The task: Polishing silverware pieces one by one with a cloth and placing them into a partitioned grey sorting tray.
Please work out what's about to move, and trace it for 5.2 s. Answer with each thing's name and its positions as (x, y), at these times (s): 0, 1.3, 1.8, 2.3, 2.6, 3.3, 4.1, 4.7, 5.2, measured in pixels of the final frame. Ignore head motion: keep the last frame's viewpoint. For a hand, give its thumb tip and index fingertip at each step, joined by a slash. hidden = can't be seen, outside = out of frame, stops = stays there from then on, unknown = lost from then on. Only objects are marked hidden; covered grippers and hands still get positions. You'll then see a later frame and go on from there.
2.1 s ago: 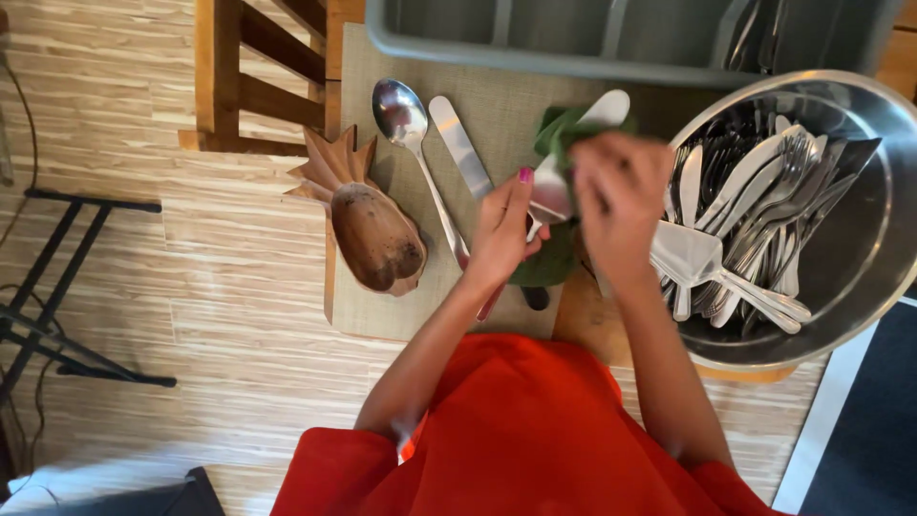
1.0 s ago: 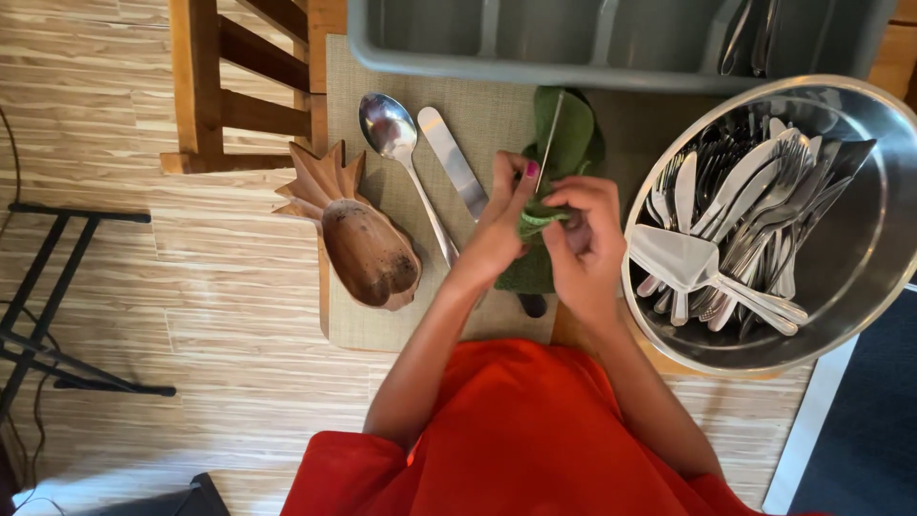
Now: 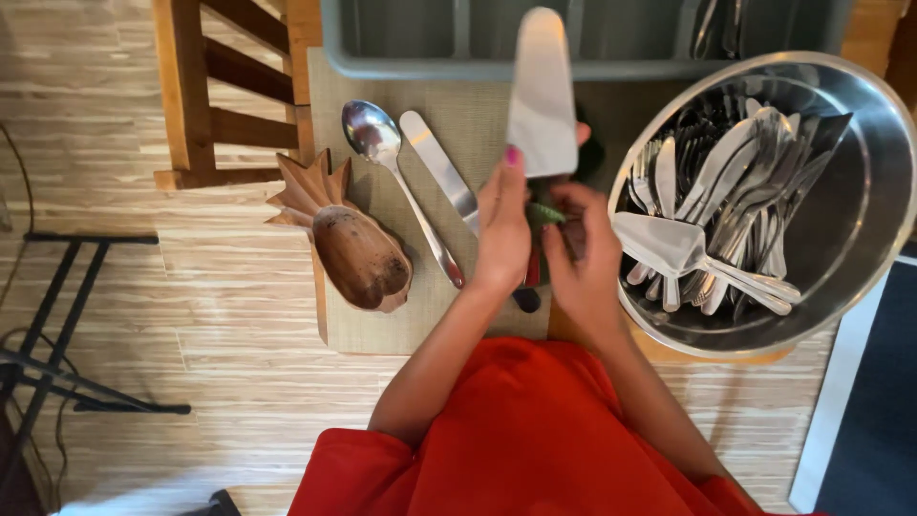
green cloth: (545, 215) (557, 237) (613, 226) (516, 207) (478, 235) stops
steel cake server: (543, 151) (719, 166) (651, 163) (435, 194) (416, 218) (670, 105) outside outside outside
left hand: (513, 154)/(554, 139) (720, 197)/(718, 199) (653, 198)/(657, 201) (446, 223)/(463, 225) (391, 264)/(425, 263) (658, 164)/(650, 111) (774, 23)/outside outside outside
right hand: (551, 224)/(560, 193) (697, 234)/(687, 215) (646, 226)/(632, 213) (510, 275)/(503, 257) (469, 262)/(451, 217) (687, 111)/(677, 117) (767, 13)/(762, 8) outside outside

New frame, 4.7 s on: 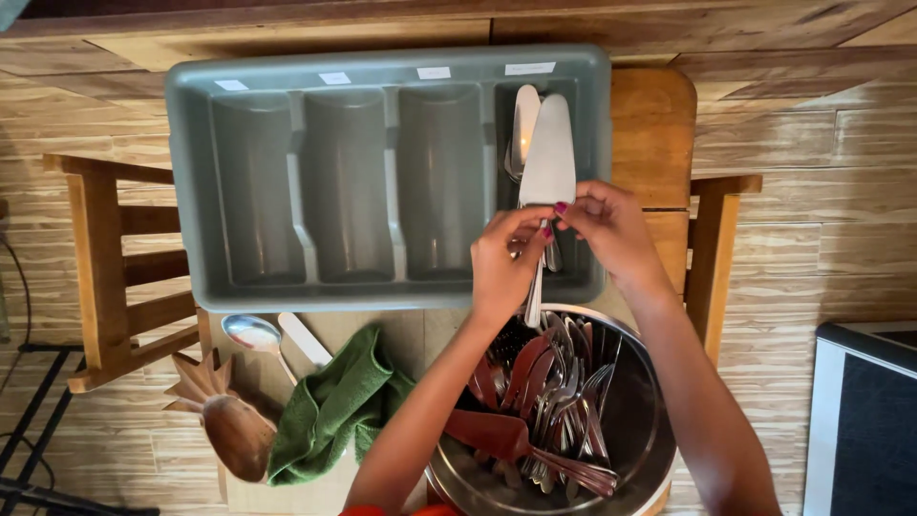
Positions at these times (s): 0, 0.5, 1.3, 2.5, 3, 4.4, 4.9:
steel cake server: (545, 193) (545, 169) (522, 165) (517, 159) (528, 162) hidden hidden
left hand: (546, 231)/(549, 208) (542, 217)/(549, 185) (529, 212)/(522, 177) (534, 217)/(520, 177) (536, 226)/(535, 197) (495, 447)/(502, 445) (499, 462)/(494, 459)
right hand: (561, 209)/(561, 204) (558, 189)/(556, 184) (537, 183)/(533, 181) (531, 179)/(532, 170) (552, 202)/(549, 179) (513, 455)/(519, 431) (525, 442)/(534, 437)

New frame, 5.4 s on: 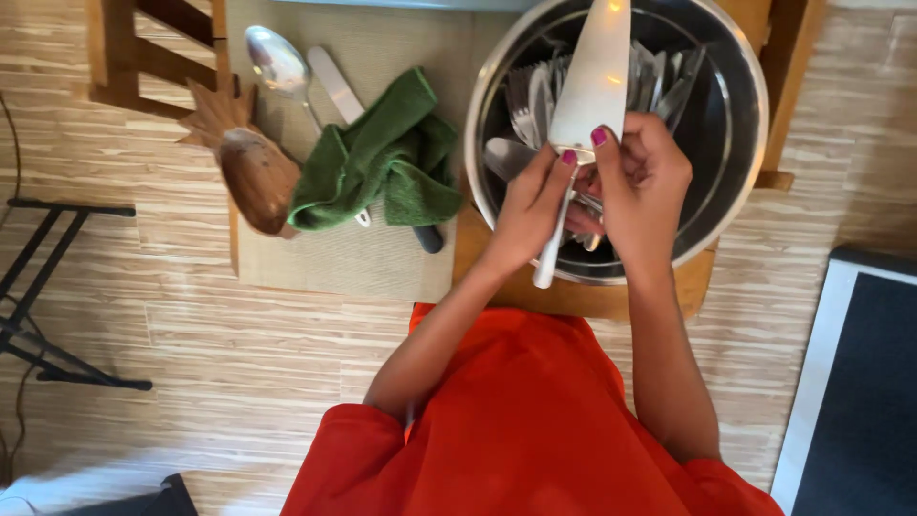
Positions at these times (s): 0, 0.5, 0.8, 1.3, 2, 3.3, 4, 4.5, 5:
green cloth: (375, 158) (375, 158) (383, 151) (341, 66) (335, 67) (370, 86) (396, 81) (418, 83) (395, 86)
steel cake server: (580, 132) (357, 88) (354, 91) (385, 107) (386, 75) (357, 89) (368, 107) (398, 86) (397, 57)
left hand: (569, 159)/(585, 146) (352, 101)/(360, 93) (338, 96)/(346, 108) (345, 100)/(367, 113) (324, 84)/(355, 125) (323, 77)/(319, 146) (337, 92)/(346, 116) (356, 109)/(365, 124) (355, 112)/(364, 131)
right hand: (597, 134)/(599, 133) (394, 97)/(395, 56) (404, 112)/(427, 99) (356, 111)/(359, 87) (354, 118)/(338, 92) (370, 115)/(404, 61) (421, 64)/(414, 67) (446, 49)/(438, 57) (410, 89)/(407, 84)

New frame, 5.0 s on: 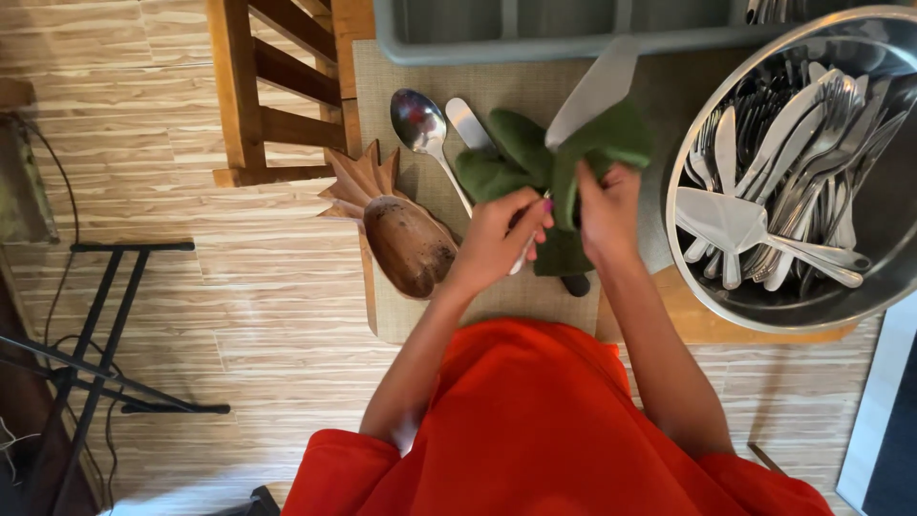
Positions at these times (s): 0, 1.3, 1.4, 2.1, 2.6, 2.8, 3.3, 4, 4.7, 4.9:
green cloth: (566, 165) (557, 191) (516, 197) stops
steel cake server: (570, 136) (537, 57) (550, 72) (645, 142) (734, 101) (747, 73) (750, 10) outside outside outside
left hand: (544, 207)/(546, 221) (530, 193)/(530, 194) (537, 205)/(537, 204) (601, 247)/(609, 253) (707, 203)/(700, 211) (740, 168)/(732, 178) (760, 95)/(745, 105) (780, 32)/(757, 34) (728, 18)/outside (722, 39)/outside
right hand: (575, 162)/(572, 157) (568, 214)/(580, 199) (584, 202)/(598, 191) (636, 205)/(621, 199) (723, 166)/(705, 165) (737, 134)/(725, 141) (741, 71)/(732, 79) (750, 34)/(739, 30) (687, 27)/(679, 22) (682, 39)/(675, 33)

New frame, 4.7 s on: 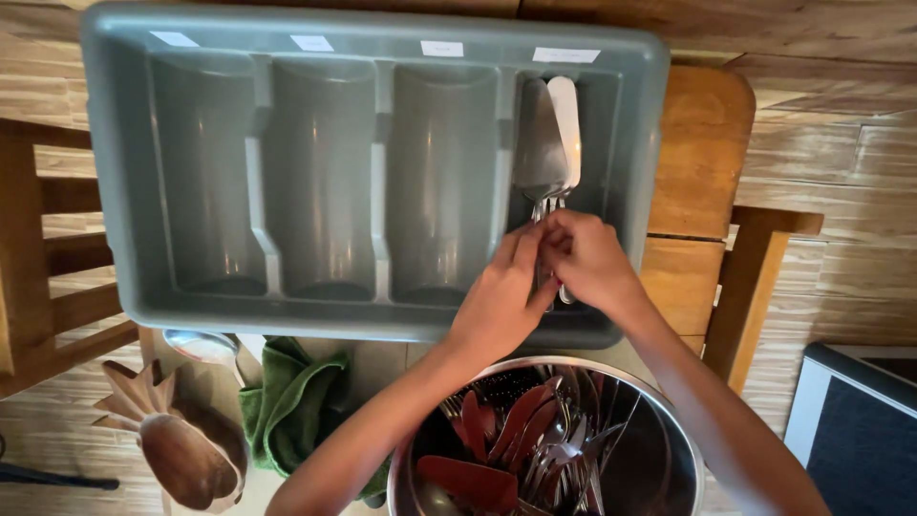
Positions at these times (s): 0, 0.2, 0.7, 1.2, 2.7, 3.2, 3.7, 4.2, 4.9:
green cloth: (298, 407) (298, 407) (298, 407) (298, 407) (298, 407) (298, 407) (298, 407) (298, 407) (354, 492)
steel cake server: (543, 178) (547, 181) (550, 183) (594, 200) (594, 200) (594, 200) (594, 200) (594, 200) hidden
steel cake server: (496, 490) (496, 490) (496, 490) (496, 490) outside outside outside (314, 487) (321, 442)
left hand: (555, 280)/(538, 218) (555, 291)/(534, 230) (558, 300)/(536, 234) (569, 398)/(581, 367) outside outside outside (320, 509)/(351, 513) (297, 474)/(322, 470)
right hand: (544, 247)/(540, 237) (545, 252)/(541, 240) (545, 253)/(545, 240) (609, 387)/(609, 359) outside outside outside outside (401, 507)/(396, 500)

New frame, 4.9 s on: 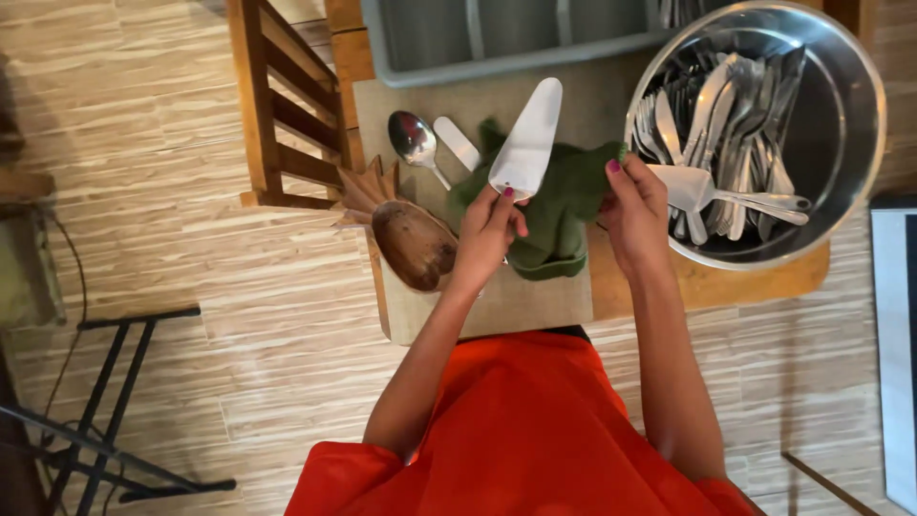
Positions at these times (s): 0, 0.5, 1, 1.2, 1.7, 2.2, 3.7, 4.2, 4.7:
green cloth: (559, 198) (515, 188) (558, 194) (575, 211) (590, 190) (566, 198) (583, 146) (577, 185) (579, 197)
steel cake server: (514, 179) (573, 205) (592, 230) (572, 198) (565, 193) (539, 172) (552, 187) (549, 196) (557, 196)
left hand: (508, 192)/(522, 199) (556, 221)/(561, 245) (576, 237)/(567, 265) (557, 215)/(555, 244) (549, 206)/(540, 235) (530, 184)/(520, 178) (537, 187)/(548, 196) (540, 181)/(550, 198) (529, 176)/(551, 208)
right hand: (611, 169)/(604, 167) (579, 228)/(583, 217) (639, 185)/(630, 202) (580, 207)/(578, 214) (620, 146)/(613, 154) (550, 208)/(555, 208) (581, 183)/(585, 165) (594, 185)/(600, 176) (590, 168)/(611, 151)

